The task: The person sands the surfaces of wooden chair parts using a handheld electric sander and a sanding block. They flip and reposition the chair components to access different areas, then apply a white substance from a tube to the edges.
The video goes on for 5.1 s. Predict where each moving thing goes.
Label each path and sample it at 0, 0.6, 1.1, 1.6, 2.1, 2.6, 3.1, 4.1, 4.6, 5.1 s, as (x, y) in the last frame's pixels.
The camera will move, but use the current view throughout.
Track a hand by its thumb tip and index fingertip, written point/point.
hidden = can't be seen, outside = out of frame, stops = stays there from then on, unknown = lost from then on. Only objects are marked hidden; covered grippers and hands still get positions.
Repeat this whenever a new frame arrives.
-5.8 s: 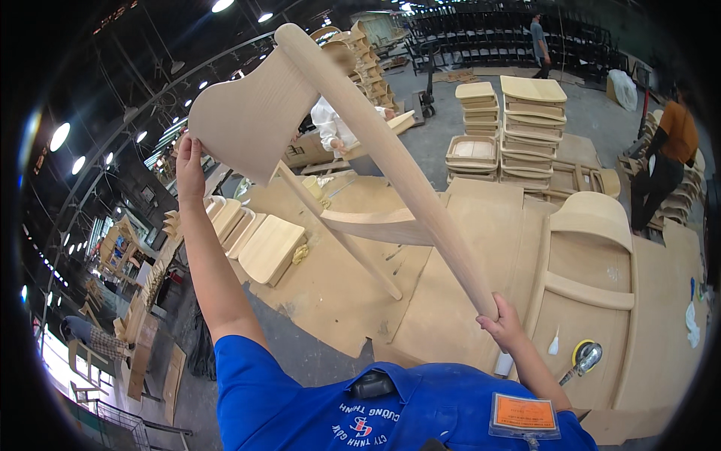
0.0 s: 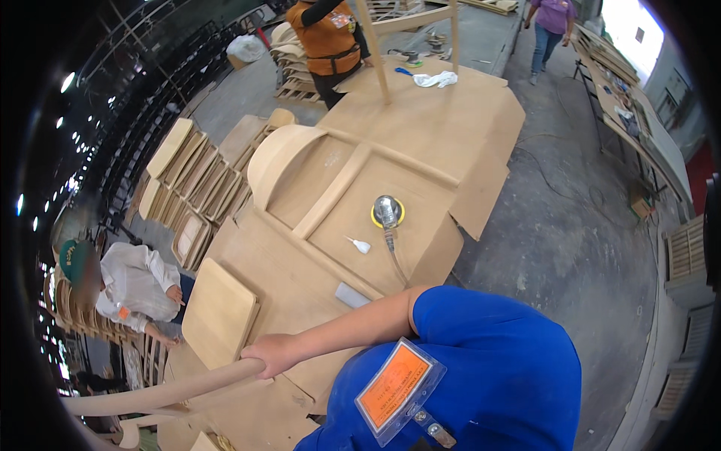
wooden chair back frame: (152, 408) (156, 387) (146, 399) (157, 393) (150, 403) (159, 410) (180, 427) (217, 442) (202, 437) outside
right hand: (261, 378)/(250, 364) (270, 373)/(261, 360) (267, 391)/(253, 375) (300, 415)/(296, 417) (341, 374)/(344, 373) (351, 368)/(353, 365) (351, 369)/(355, 365) (216, 340)/(221, 338) (145, 297)/(143, 273) (150, 292)/(150, 291)

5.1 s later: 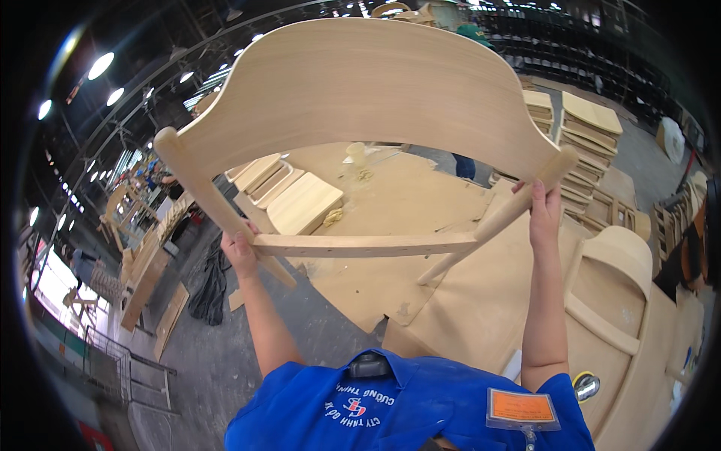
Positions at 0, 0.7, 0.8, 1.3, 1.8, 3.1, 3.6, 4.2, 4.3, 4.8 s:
wooden chair back frame: (363, 245) (339, 256) (337, 258) (342, 268) (418, 256) (438, 256) (395, 245) (386, 232) (384, 235) (390, 240)
left hand: (237, 234)/(247, 225) (234, 245)/(245, 235) (234, 248)/(246, 237) (234, 269)/(266, 245) (282, 281)/(305, 248) (291, 277)/(295, 272) (304, 302)/(327, 291) (299, 273)/(312, 273) (300, 273)/(311, 275) (308, 264)/(289, 258)
right hand: (538, 178)/(532, 172) (538, 191)/(531, 184) (540, 193)/(533, 186) (583, 220)/(570, 205) (582, 264)/(581, 247) (500, 322)/(510, 305) (463, 325)/(465, 313) (417, 320)/(417, 301) (430, 327)/(435, 313) (520, 393)/(525, 393)

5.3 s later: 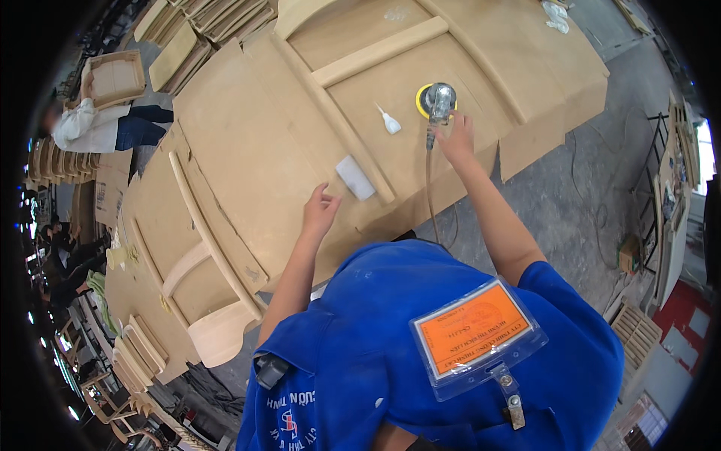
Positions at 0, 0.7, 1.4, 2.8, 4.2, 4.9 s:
wooden chair back frame: (381, 52) (381, 52) (379, 48) (452, 98) (296, 109) (304, 113)
small white glue bottle: (390, 122) (388, 123) (420, 122) (516, 232) (419, 32) (481, 91)
pale gray sanding block: (355, 178) (348, 189) (352, 174) (310, 65) (244, 260) (252, 236)
left hand: (341, 199)/(327, 185) (337, 170)/(339, 167) (357, 143)/(340, 144) (313, 31)/(302, 32) (214, 238)/(223, 231) (218, 226)/(227, 225)
right hand: (437, 129)/(450, 113) (388, 139)/(390, 123) (416, 137)/(421, 124) (512, 243)/(516, 237) (426, 34)/(425, 26) (476, 95)/(479, 99)

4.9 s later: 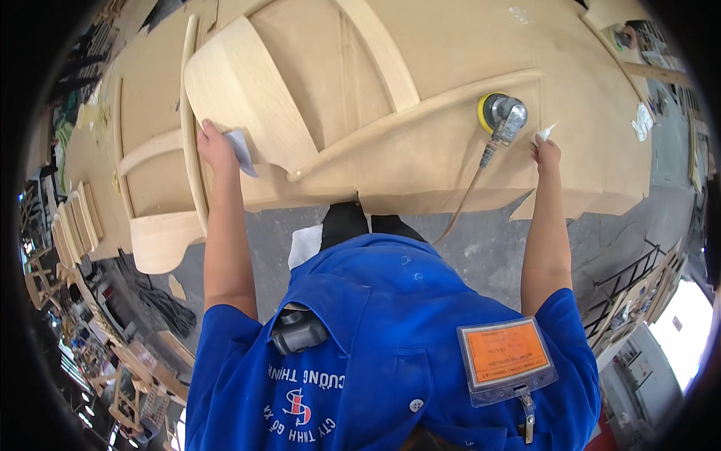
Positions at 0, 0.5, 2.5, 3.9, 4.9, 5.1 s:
wooden chair back frame: (377, 45) (386, 59) hidden (368, 22) (358, 30) (360, 32)
yellow and silver orbital sander: (502, 115) (502, 115) (502, 115) (375, 134) (367, 159) (374, 164)
pale gray sanding block: (241, 151) (237, 162) hidden (190, 201) (188, 129) (194, 124)
right hand: (537, 133)/(536, 137) (549, 126)/(558, 133) (389, 138)/(394, 116) (384, 152)/(358, 129) (377, 182)/(350, 159) (378, 180)/(355, 147)

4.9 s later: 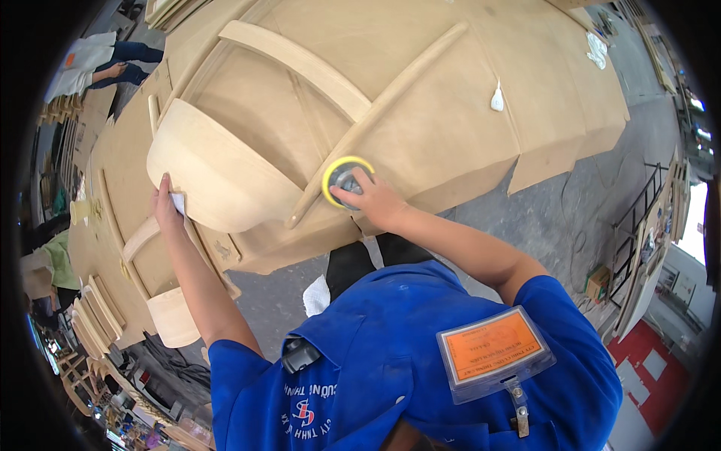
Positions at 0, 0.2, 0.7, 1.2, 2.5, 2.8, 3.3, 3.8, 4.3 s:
wooden chair back frame: (302, 65) (305, 67) (306, 68) (304, 68) (297, 69) (250, 69) (241, 75) (246, 68) (261, 58)
yellow and silver orbital sander: (348, 183) (354, 185) (356, 161) (360, 148) (439, 109) (390, 95) (414, 49) (433, 31) (405, 78)
pale gray sanding block: (177, 203) (181, 197) (181, 199) (179, 202) (163, 202) (139, 263) (156, 297) (177, 311) (196, 322)
left hand: (165, 175)/(167, 171) (170, 169)/(172, 167) (172, 169)/(173, 167) (172, 172)/(172, 170) (150, 172)/(153, 174) (113, 232)/(107, 227) (123, 276)/(116, 270) (142, 290)/(126, 286) (162, 303)/(143, 298)
right hand: (364, 201)/(332, 187) (363, 198)/(332, 175) (373, 183)/(351, 166) (373, 157)/(347, 137) (438, 127)/(446, 93) (392, 112)/(388, 81) (409, 56)/(418, 32) (434, 31)/(434, 11) (415, 90)/(405, 58)

